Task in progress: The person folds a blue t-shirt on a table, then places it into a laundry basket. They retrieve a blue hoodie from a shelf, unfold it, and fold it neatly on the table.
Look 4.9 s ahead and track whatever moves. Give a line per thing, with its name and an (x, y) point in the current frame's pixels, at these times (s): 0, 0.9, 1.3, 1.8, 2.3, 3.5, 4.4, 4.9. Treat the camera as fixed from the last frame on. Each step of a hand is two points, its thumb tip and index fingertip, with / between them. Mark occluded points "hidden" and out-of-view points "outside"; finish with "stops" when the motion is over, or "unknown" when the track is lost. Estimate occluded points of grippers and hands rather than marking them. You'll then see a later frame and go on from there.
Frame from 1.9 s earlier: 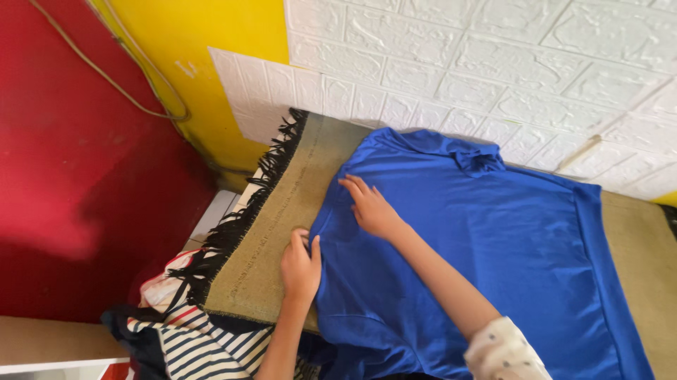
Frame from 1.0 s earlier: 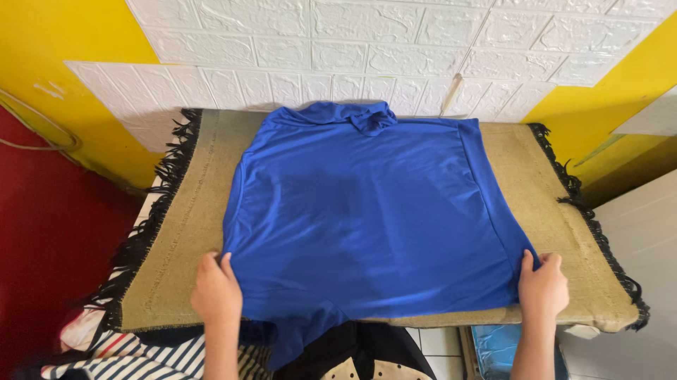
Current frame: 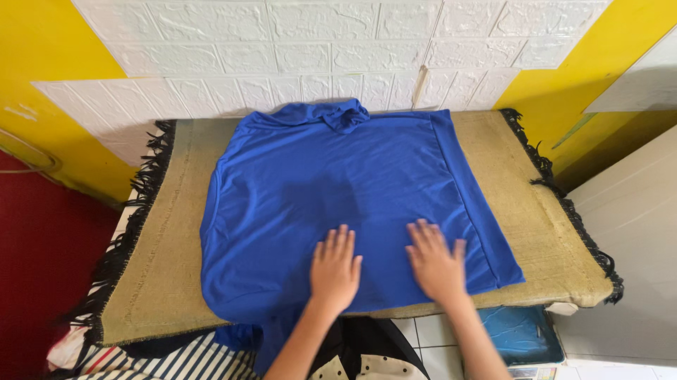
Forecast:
left hand: (357, 254)/(348, 229) (307, 238)/(297, 212) (364, 224)/(358, 192) (299, 198)/(281, 175) (318, 193)/(317, 172) (365, 155)/(364, 134) (287, 161)/(286, 143) (287, 169)/(282, 147)
right hand: (413, 249)/(417, 224) (439, 240)/(448, 211) (385, 226)/(385, 197) (438, 210)/(446, 182) (421, 192)/(420, 171) (379, 150)/(380, 130) (333, 156)/(331, 137) (288, 180)/(285, 155)

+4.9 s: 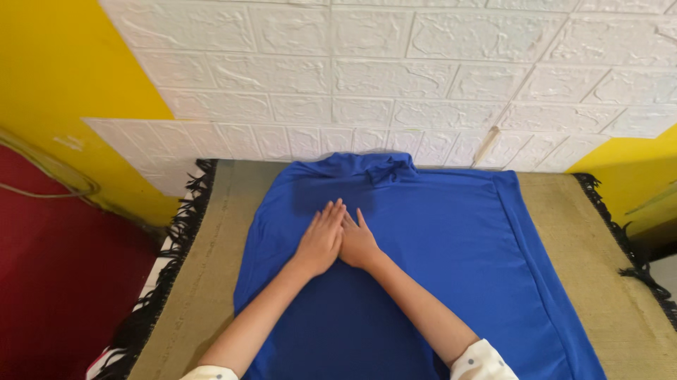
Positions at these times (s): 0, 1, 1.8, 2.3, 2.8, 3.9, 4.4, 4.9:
blue long-sleeved shirt with white logo: (397, 269) (404, 286) (405, 293) (397, 296) (404, 305) (405, 287) (394, 247) (396, 252)
left hand: (339, 229)/(335, 203) (301, 320)/(296, 287) (330, 360)/(320, 327) (250, 368)/(230, 339) outside outside/(230, 365) (281, 236)/(272, 219) (304, 332)/(278, 299)
right hand: (337, 236)/(335, 208) (389, 301)/(384, 273) (391, 363)/(391, 329) (569, 369)/(590, 342) outside outside/(628, 369) (572, 268)/(562, 253) (530, 270)/(545, 262)

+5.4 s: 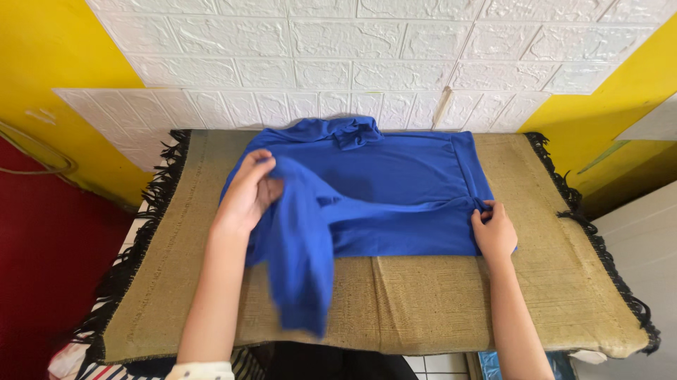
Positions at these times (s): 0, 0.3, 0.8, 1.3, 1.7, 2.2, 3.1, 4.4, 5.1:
left hand: (271, 163)/(270, 157) (305, 155)/(290, 142) (277, 140)/(286, 148) (262, 209)/(255, 207) (231, 203)/(228, 206) (225, 229)/(223, 232) (222, 257)/(217, 256) (423, 239)/(410, 213) (422, 242)/(408, 214)
right hand: (476, 213)/(486, 205) (475, 211)/(484, 204) (484, 202)/(490, 197) (506, 213)/(510, 212) (494, 214)/(501, 212) (513, 230)/(513, 231) (515, 243)/(518, 244) (454, 229)/(458, 204) (471, 221)/(492, 201)

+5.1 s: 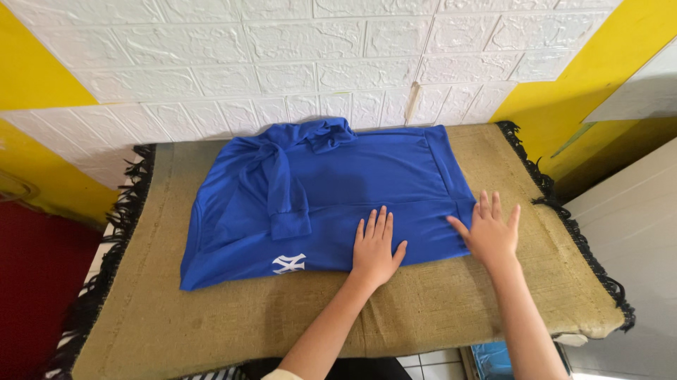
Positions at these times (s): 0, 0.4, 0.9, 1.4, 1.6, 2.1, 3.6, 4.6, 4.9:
left hand: (403, 241)/(388, 213) (375, 231)/(369, 210) (378, 233)/(367, 210) (383, 234)/(370, 211) (408, 240)/(391, 211) (258, 261)/(255, 230) (277, 229)/(269, 213) (271, 238)/(266, 226) (244, 233)/(230, 220)
right hand: (450, 216)/(469, 194) (373, 246)/(369, 218) (431, 215)/(439, 190) (436, 224)/(436, 199) (436, 224)/(438, 198) (437, 227)/(439, 201) (288, 197)/(297, 181) (439, 214)/(435, 212) (445, 224)/(432, 207)

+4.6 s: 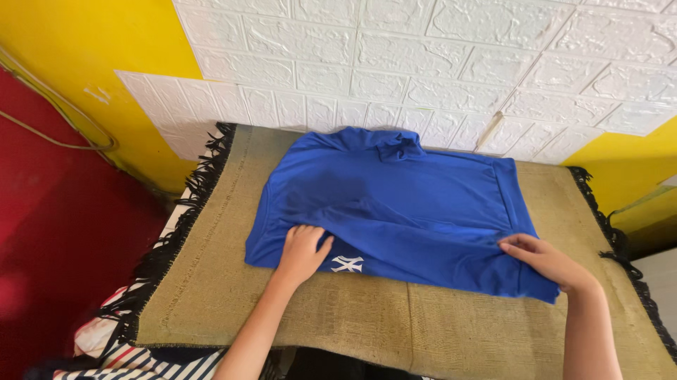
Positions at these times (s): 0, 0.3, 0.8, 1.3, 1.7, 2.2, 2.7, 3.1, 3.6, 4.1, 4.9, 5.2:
left hand: (330, 239)/(327, 226) (308, 228)/(297, 213) (310, 238)/(302, 225) (303, 237)/(299, 228) (292, 237)/(284, 218) (282, 233)/(272, 224) (267, 230)/(265, 222) (287, 236)/(292, 221) (355, 222)/(360, 213) (389, 200)/(382, 197) (478, 248)/(484, 230) (502, 270)/(496, 239)
right hand: (505, 250)/(498, 247) (513, 261)/(500, 241) (437, 225)/(436, 217) (375, 190)/(371, 184) (375, 192)/(372, 183) (346, 220)/(345, 215) (348, 257)/(342, 240) (491, 234)/(488, 222) (519, 259)/(527, 255) (532, 253)/(537, 254) (524, 247)/(528, 229) (505, 257)/(515, 236)

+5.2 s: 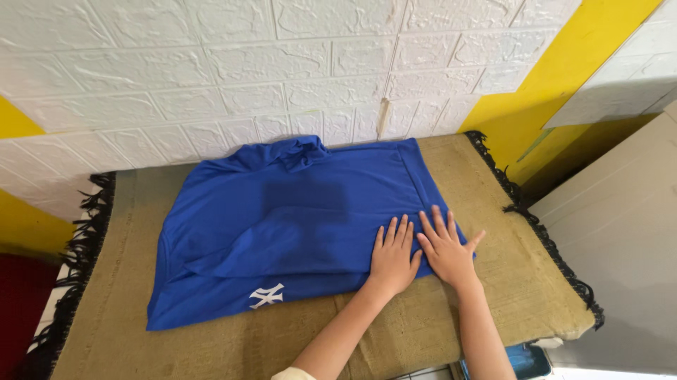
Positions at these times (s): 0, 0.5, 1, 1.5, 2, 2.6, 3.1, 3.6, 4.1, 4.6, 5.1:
blue long-sleeved shirt with white logo: (307, 222) (310, 221) (304, 226) (311, 225) (312, 222) (314, 226) (315, 221) (313, 228) (316, 225) (323, 257) (317, 253)
left hand: (420, 251)/(409, 223) (422, 253)/(411, 223) (381, 247)/(371, 221) (263, 256)/(242, 233) (305, 246)/(303, 220) (230, 264)/(211, 237) (237, 269)/(219, 243) (148, 309)/(124, 315) (161, 306)/(144, 305) (153, 362)/(133, 354) (162, 256)/(150, 245)
right hand: (421, 238)/(426, 214) (428, 237)/(435, 210) (406, 236)/(412, 213) (386, 232)/(398, 206) (331, 247)/(332, 217) (254, 261)/(245, 232) (343, 223)/(347, 195) (472, 246)/(487, 255) (455, 244)/(480, 237) (474, 283)/(495, 269) (430, 217)/(437, 207)

